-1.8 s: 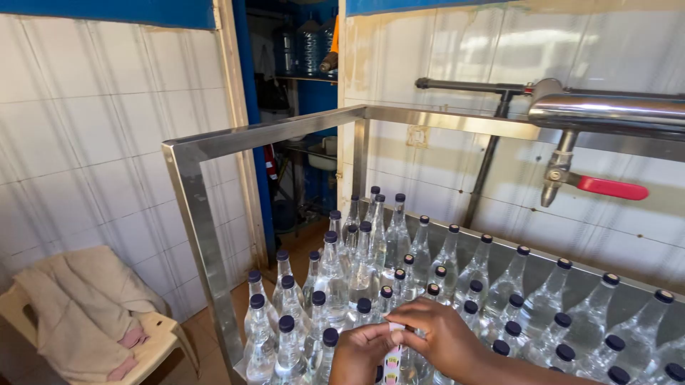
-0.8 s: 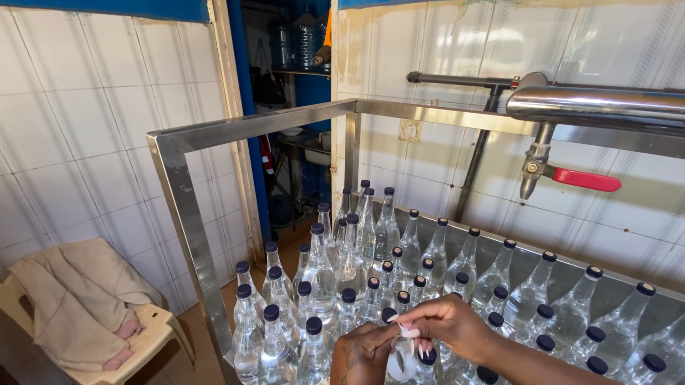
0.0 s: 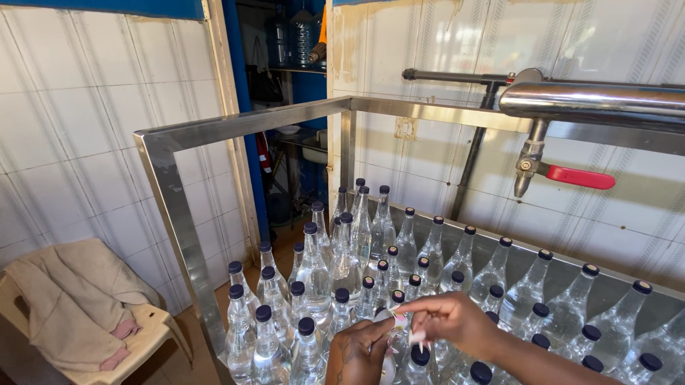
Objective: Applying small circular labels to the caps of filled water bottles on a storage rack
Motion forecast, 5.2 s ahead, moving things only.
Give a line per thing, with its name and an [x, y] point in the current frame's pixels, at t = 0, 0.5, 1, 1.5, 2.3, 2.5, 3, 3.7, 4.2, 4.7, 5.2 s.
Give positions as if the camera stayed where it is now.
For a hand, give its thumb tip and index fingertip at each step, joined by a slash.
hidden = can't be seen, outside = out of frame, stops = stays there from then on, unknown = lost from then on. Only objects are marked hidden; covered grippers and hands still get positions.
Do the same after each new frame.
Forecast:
white strip of round labels: [396, 326] [397, 333] [382, 323] [384, 326] [396, 339] [391, 357] [383, 354] [386, 343] [376, 360] [393, 357] [395, 343]
left hand: [387, 337]/[395, 319] [395, 334]/[397, 341] [381, 332]/[384, 319] [383, 332]/[384, 317] [395, 348]/[400, 343] [392, 352]/[391, 354] [382, 362]/[388, 349] [387, 349]/[390, 338] [380, 333]/[382, 349] [404, 353]/[403, 335] [391, 345]/[392, 332]
right hand: [416, 327]/[399, 312] [403, 339]/[394, 322] [437, 314]/[424, 300] [448, 340]/[425, 313] [400, 347]/[390, 312] [383, 366]/[373, 350] [430, 304]/[420, 308] [459, 311]/[448, 286] [454, 309]/[466, 283] [398, 334]/[388, 331] [438, 281]/[429, 280]

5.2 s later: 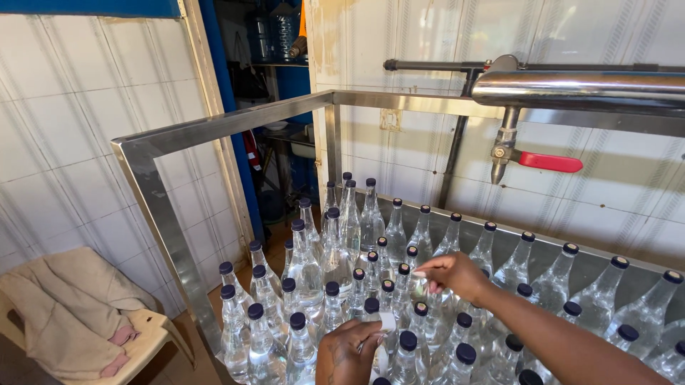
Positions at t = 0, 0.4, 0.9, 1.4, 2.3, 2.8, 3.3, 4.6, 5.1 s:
white strip of round labels: [384, 334] [376, 329] [375, 332] [357, 335] [387, 321] [389, 318] [399, 333] [425, 337] [431, 340]
left hand: [381, 336]/[381, 323] [372, 344]/[375, 330] [373, 345]/[373, 330] [362, 326]/[354, 329] [385, 337]/[388, 322] [393, 332]/[389, 322] [402, 333]/[398, 325] [421, 344]/[425, 336] [431, 348]/[430, 338]
right hand: [425, 271]/[416, 271] [458, 279]/[445, 255] [466, 285]/[440, 259] [400, 277]/[394, 267] [441, 290]/[436, 297] [483, 333]/[455, 308] [486, 343]/[457, 311] [484, 305]/[472, 280] [507, 320]/[472, 290]

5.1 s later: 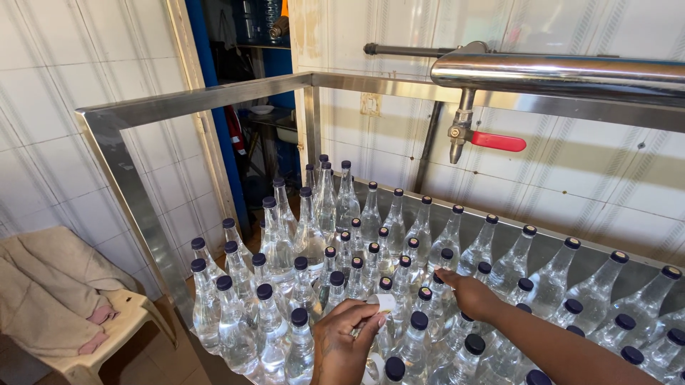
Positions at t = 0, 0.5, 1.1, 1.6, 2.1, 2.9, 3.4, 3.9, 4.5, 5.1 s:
white strip of round labels: [383, 309] [370, 331] [383, 338] [384, 300] [373, 309] [344, 355] outside [376, 372] [401, 371] [413, 378]
left hand: [382, 316]/[383, 308] [373, 309]/[373, 306] [387, 318]/[394, 305] [377, 315]/[386, 298] [370, 321]/[374, 312] [340, 331]/[339, 325] outside/[388, 375] [380, 372]/[376, 360] [405, 366]/[397, 357] [416, 371]/[408, 363]
right hand: [467, 296]/[436, 270] [449, 274]/[441, 254] [391, 307]/[381, 301] [425, 249]/[415, 251] [468, 272]/[440, 248] [402, 281]/[390, 251] outside [460, 306]/[455, 302] [468, 319]/[456, 301] [479, 332]/[450, 302]

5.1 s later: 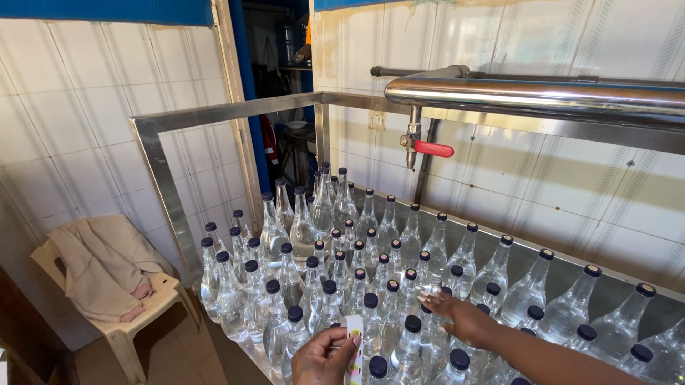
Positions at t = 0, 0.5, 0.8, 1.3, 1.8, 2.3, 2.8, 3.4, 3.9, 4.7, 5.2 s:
white strip of round labels: [354, 344] [377, 365] [390, 374] [390, 358] [375, 362] [376, 359] [384, 363] [399, 372] [381, 348] [376, 346] [380, 338]
left hand: [357, 338]/[353, 332] [375, 338]/[379, 344] [394, 355]/[393, 342] [390, 356]/[395, 345] [368, 339]/[378, 341] [372, 338]/[382, 345] [376, 347]/[386, 345] [395, 357]/[400, 342] [378, 350]/[384, 338] [380, 367]/[374, 332] [391, 352]/[385, 337]
right hand: [446, 330]/[422, 299] [377, 363]/[367, 326] [390, 348]/[377, 339] [400, 349]/[384, 343] [450, 294]/[441, 285] [458, 307]/[440, 283] [453, 296]/[451, 276] [395, 340]/[385, 341] [436, 270]/[432, 265] [470, 298]/[451, 262] [425, 293]/[412, 275]

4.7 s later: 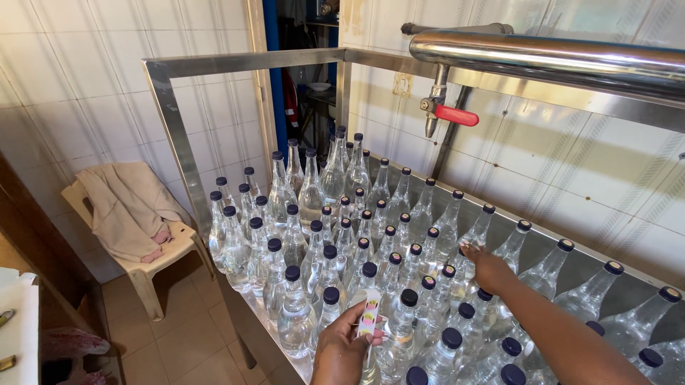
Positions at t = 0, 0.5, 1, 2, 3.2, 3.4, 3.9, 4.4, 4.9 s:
white strip of round labels: [368, 315] [372, 309] [402, 317] [393, 319] [408, 339] [423, 336] [403, 321] [401, 322] [415, 332]
left hand: [369, 336]/[368, 302] [380, 324]/[377, 308] [387, 336]/[406, 321] [398, 331]/[402, 328] [410, 353]/[426, 341] [411, 353]/[421, 333] [410, 338]/[414, 344] [402, 335]/[406, 330] [408, 340]/[411, 330]
right hand: [474, 281]/[460, 243] [424, 270]/[414, 251] [418, 312]/[405, 307] [476, 329]/[457, 296] [419, 338]/[407, 332] [433, 312]/[420, 313] [487, 308]/[479, 278] [490, 313]/[479, 284] [414, 336]/[406, 317]

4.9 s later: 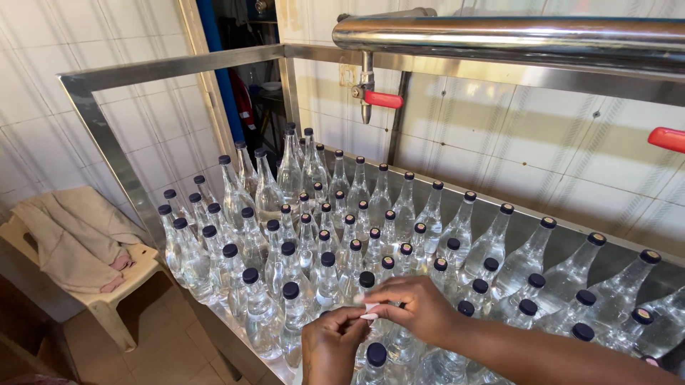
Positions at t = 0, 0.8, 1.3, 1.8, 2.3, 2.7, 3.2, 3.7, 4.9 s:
white strip of round labels: [371, 311] [366, 302] [367, 310] [367, 314] [368, 325] [351, 338] [321, 350] [353, 345] [373, 344]
left hand: [367, 320]/[370, 310] [365, 313]/[363, 329] [369, 319]/[366, 336] [368, 325]/[369, 337] [372, 328]/[375, 326] [375, 366]/[372, 351] outside outside/[353, 329] [363, 350]/[362, 308]
right hand: [368, 314]/[359, 298] [463, 249]/[456, 231] [471, 261]/[449, 237] [464, 259]/[445, 232] [440, 257]/[436, 245] [369, 354]/[356, 336] outside [493, 314]/[476, 306] [495, 262]/[496, 259]

